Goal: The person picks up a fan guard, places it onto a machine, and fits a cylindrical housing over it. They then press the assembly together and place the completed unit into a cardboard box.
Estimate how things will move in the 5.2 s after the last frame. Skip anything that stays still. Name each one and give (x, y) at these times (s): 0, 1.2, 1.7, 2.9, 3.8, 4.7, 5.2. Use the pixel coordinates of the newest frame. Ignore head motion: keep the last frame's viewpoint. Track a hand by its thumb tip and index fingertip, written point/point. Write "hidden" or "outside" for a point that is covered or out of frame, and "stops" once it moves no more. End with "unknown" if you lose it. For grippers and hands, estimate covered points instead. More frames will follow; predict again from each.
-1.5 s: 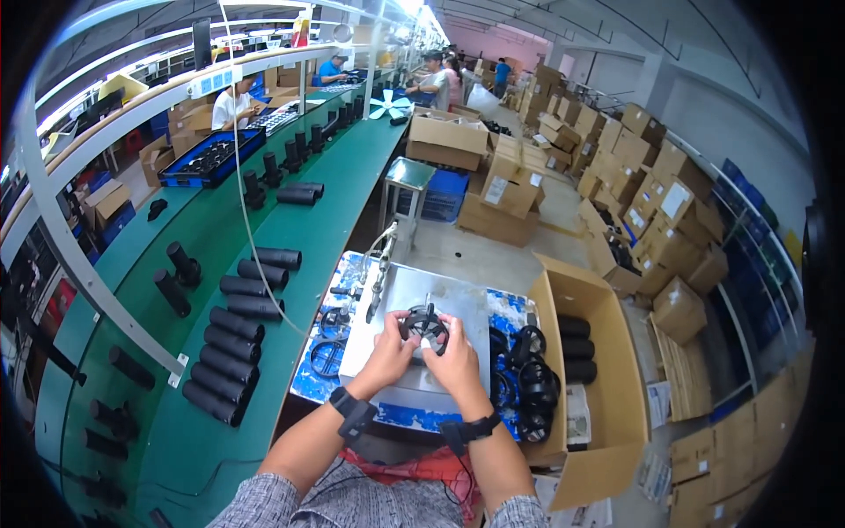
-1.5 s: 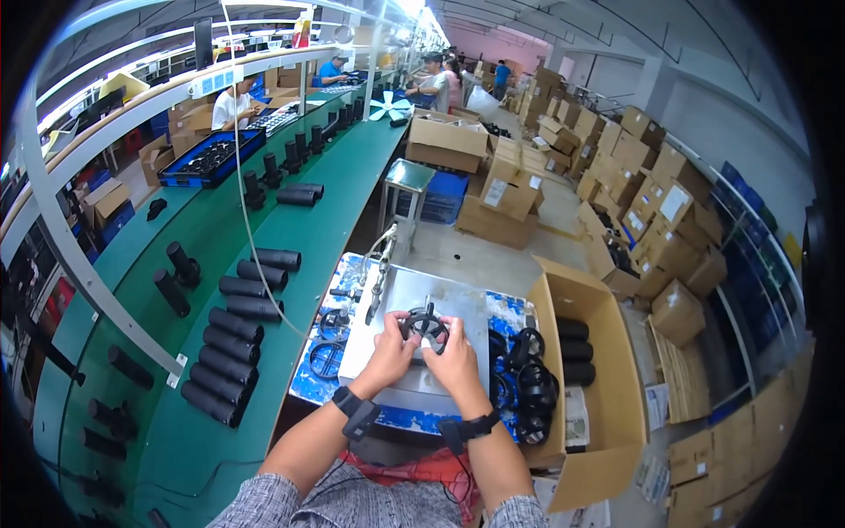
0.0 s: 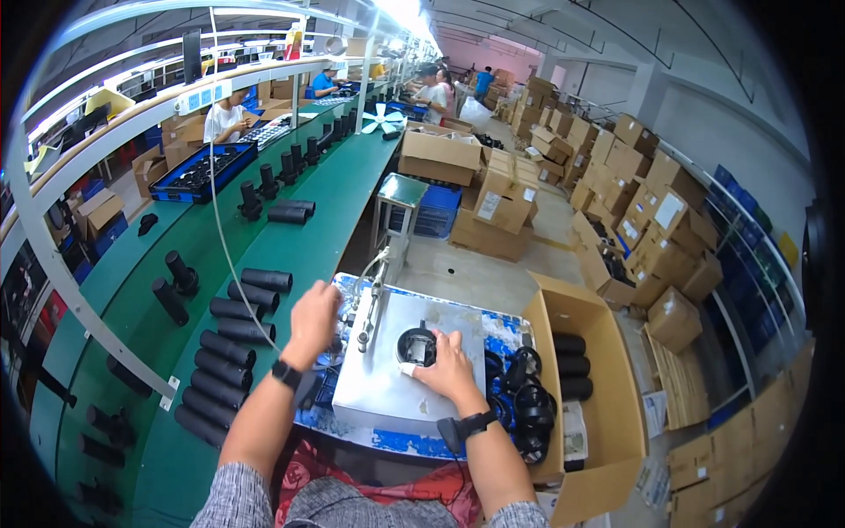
black round fan guard: (417, 347) (409, 351) (409, 351) (409, 351) (409, 350) (225, 314) (176, 298)
black cylindrical housing: (169, 301) (169, 301) (174, 294) (422, 329) (423, 330) (195, 290) (166, 283)
left hand: (335, 306)/(338, 302) (266, 330)/(263, 317) (179, 289)/(175, 275) (366, 403)/(369, 389) (330, 312)/(321, 311) (218, 296)/(192, 269) (171, 273)/(158, 261)
right hand: (413, 369)/(439, 334) (459, 370)/(469, 360) (440, 397)/(445, 389) (408, 340)/(436, 316) (411, 346)/(429, 329) (346, 431)/(346, 403) (494, 461)/(498, 454)

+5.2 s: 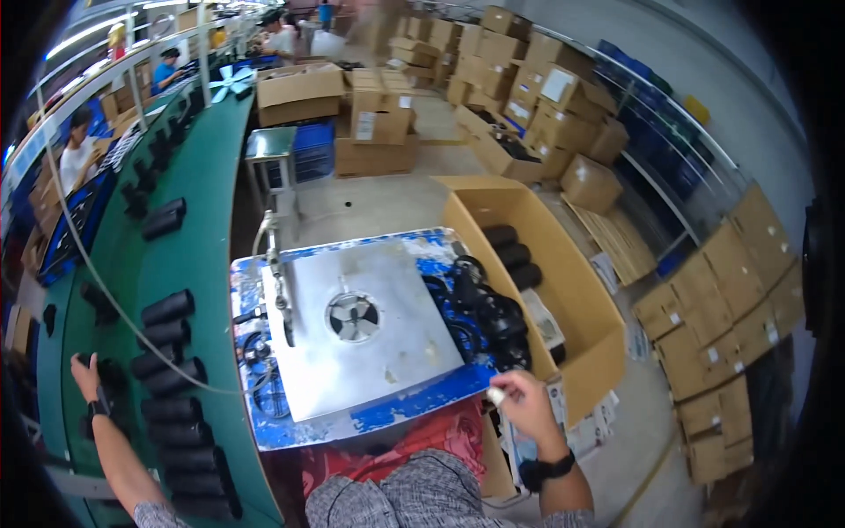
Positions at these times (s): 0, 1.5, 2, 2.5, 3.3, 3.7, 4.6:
black round fan guard: (111, 375) (106, 353) stops
black cylindrical housing: (95, 366) (89, 347) stops
black round fan guard: hidden (372, 432) (364, 350) (349, 298) (352, 313) (355, 311) (365, 300)
left hand: (93, 353)/(77, 349) (378, 439)/(363, 413) (358, 355)/(339, 338) (345, 302)/(326, 290) (247, 321)/(247, 311) (259, 311)/(255, 297) (372, 332)/(372, 314)
right hand: (492, 395)/(493, 385) (394, 416)/(388, 383) (374, 358)/(382, 321) (361, 302)/(369, 272) (361, 342)/(353, 283) (363, 338)/(356, 282) (375, 289)/(383, 279)

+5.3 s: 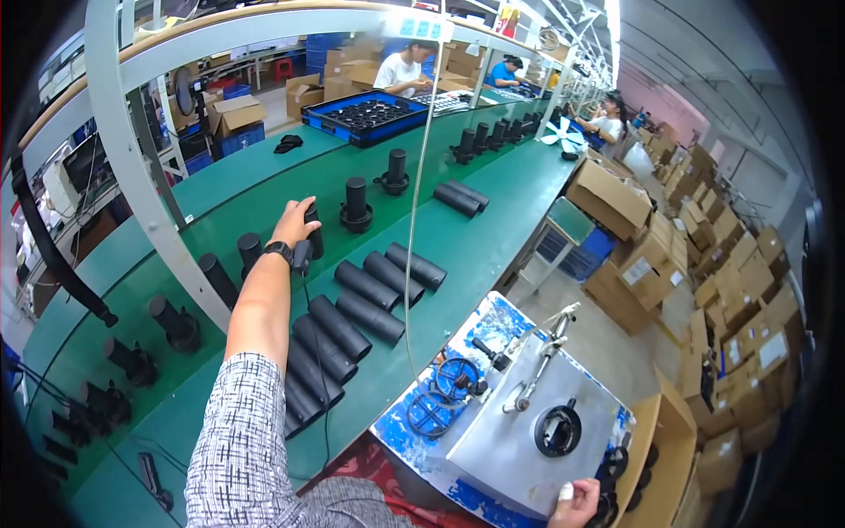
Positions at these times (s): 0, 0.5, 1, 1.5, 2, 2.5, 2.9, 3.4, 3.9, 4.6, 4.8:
black round fan guard: (557, 430) (557, 430) (557, 430) (557, 430) (557, 430) (563, 436) (460, 490) (351, 465) (155, 295) hidden hidden
black cylindrical housing: (313, 231) (526, 517) (612, 432) (587, 422) (585, 419) (592, 419) outside (341, 499) (131, 282) hidden hidden
left hand: (320, 221)/(317, 194) (528, 517)/(557, 506) (494, 458)/(514, 439) (494, 460)/(510, 447) (485, 338)/(478, 327) (497, 386)/(502, 365) outside (355, 510)/(352, 485) (140, 279)/(120, 260) (172, 252)/(160, 241) (195, 295)/(195, 295)
right hand: (569, 484)/(576, 481) (515, 481)/(551, 455) (609, 421)/(615, 412) (563, 431)/(587, 409) (561, 427)/(589, 408) (574, 430)/(598, 413) outside/(455, 522) (400, 500)/(401, 489) (504, 479)/(511, 470) outside (606, 525)/(610, 524)

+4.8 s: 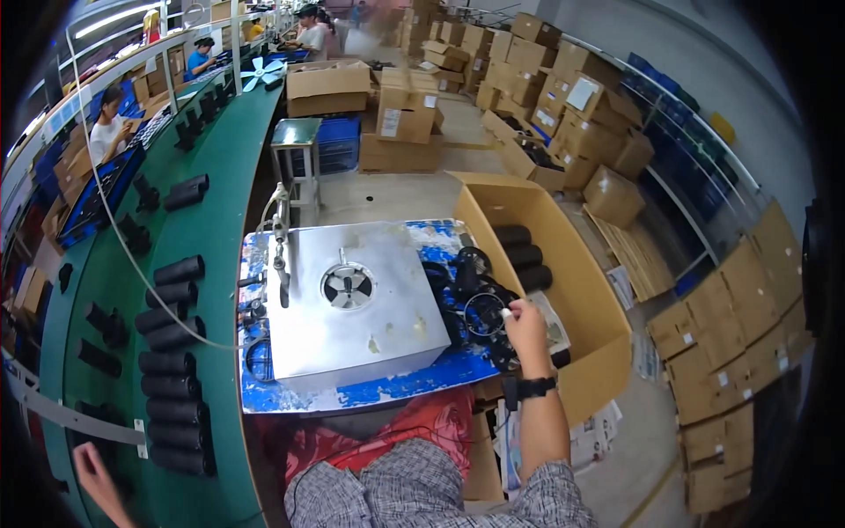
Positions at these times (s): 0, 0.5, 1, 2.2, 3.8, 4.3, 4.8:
black round fan guard: (485, 314) (515, 309) (393, 367) (345, 270) (347, 279) stops
left hand: (88, 448)/(91, 449) (332, 421)/(334, 425) (391, 372)/(383, 349) (341, 277)/(324, 259) (311, 283)/(311, 276) (242, 286)/(243, 281) (342, 307)/(341, 291)
right hand: (508, 310)/(513, 306) (534, 309)/(546, 299) (403, 374)/(409, 346) (356, 275)/(363, 253) (351, 298)/(360, 254) (341, 309)/(350, 255) (351, 282)/(355, 252)

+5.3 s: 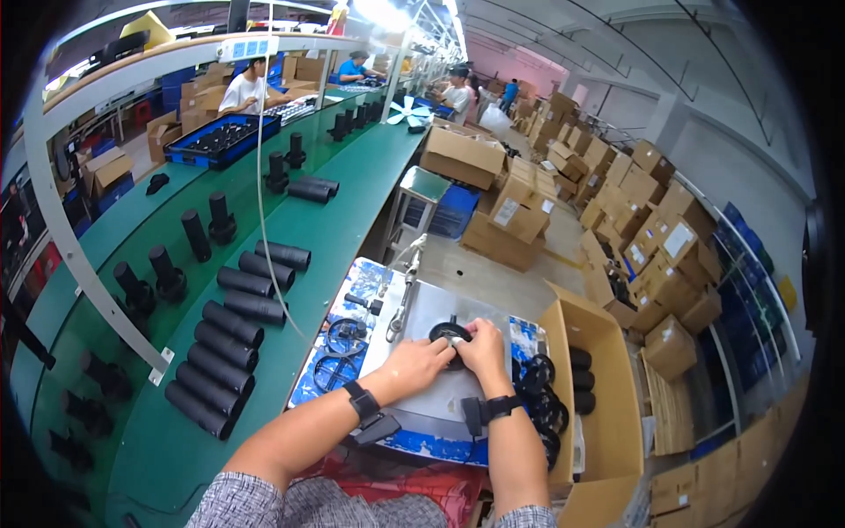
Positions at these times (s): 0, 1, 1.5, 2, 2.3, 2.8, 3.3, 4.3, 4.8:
black round fan guard: (449, 343) (444, 343) (444, 343) (444, 343) (444, 343) (444, 343) (444, 343) (181, 415) (98, 420)
black cylindrical housing: (198, 409) (194, 423) (213, 448) (495, 318) (480, 318) (465, 325) (461, 325) (304, 459) (79, 416)
left hand: (444, 366)/(447, 354) (192, 411)/(208, 391) (206, 463)/(207, 432) (374, 389)/(368, 375) (389, 396)/(388, 395) (386, 395)/(385, 394) (356, 300)/(349, 294) (338, 466)/(306, 423) (92, 409)/(72, 406)
right hand: (458, 336)/(467, 330) (493, 401)/(501, 392) (385, 463)/(388, 441) (470, 314)/(491, 295) (473, 311)/(496, 299) (450, 343)/(470, 318) (445, 342)/(464, 318) (323, 458)/(321, 415) (359, 479)/(361, 450)

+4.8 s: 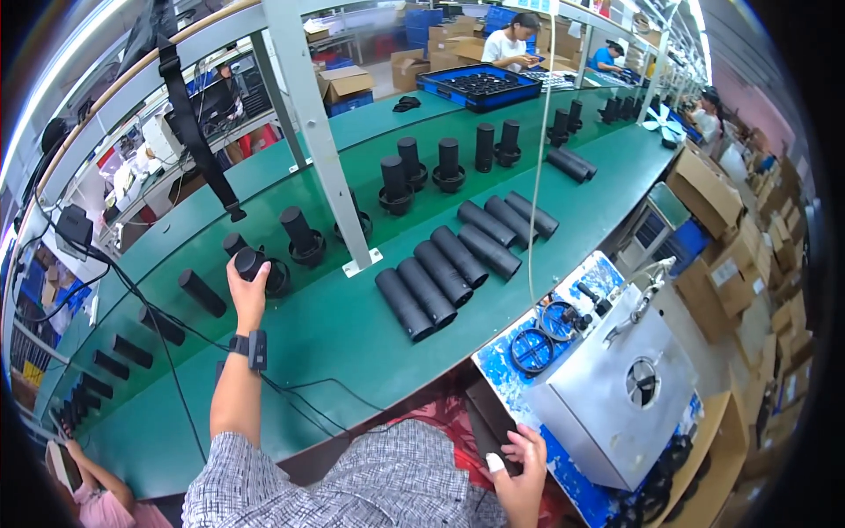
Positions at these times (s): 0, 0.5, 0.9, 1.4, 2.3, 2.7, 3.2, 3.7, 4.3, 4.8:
black round fan guard: (269, 276) hidden hidden hidden (290, 264) (290, 264) (290, 264) (290, 264) (290, 264) hidden
black cylindrical housing: (250, 264) (252, 239) (264, 229) (265, 233) (274, 240) (274, 240) (274, 240) (274, 240) (274, 240) hidden
black round fan guard: hidden hidden (693, 457) (687, 456) (610, 430) (647, 390) (644, 379) stops
left hand: (268, 264)/(245, 254) (267, 239)/(250, 228) (276, 230)/(262, 218) (270, 234)/(256, 225) (593, 431)/(607, 407) (634, 386)/(640, 365) (636, 363)/(632, 353) (570, 282)/(578, 283) (625, 398)/(639, 391) (624, 394)/(647, 386)
right hand: (490, 460)/(513, 436) (526, 497)/(547, 482) (625, 509)/(634, 503) (678, 461)/(692, 463) (599, 440)/(630, 426) (641, 397)/(662, 393) (638, 389)/(665, 371) (624, 386)/(659, 370) (644, 379)/(661, 372) (649, 375)/(662, 378)

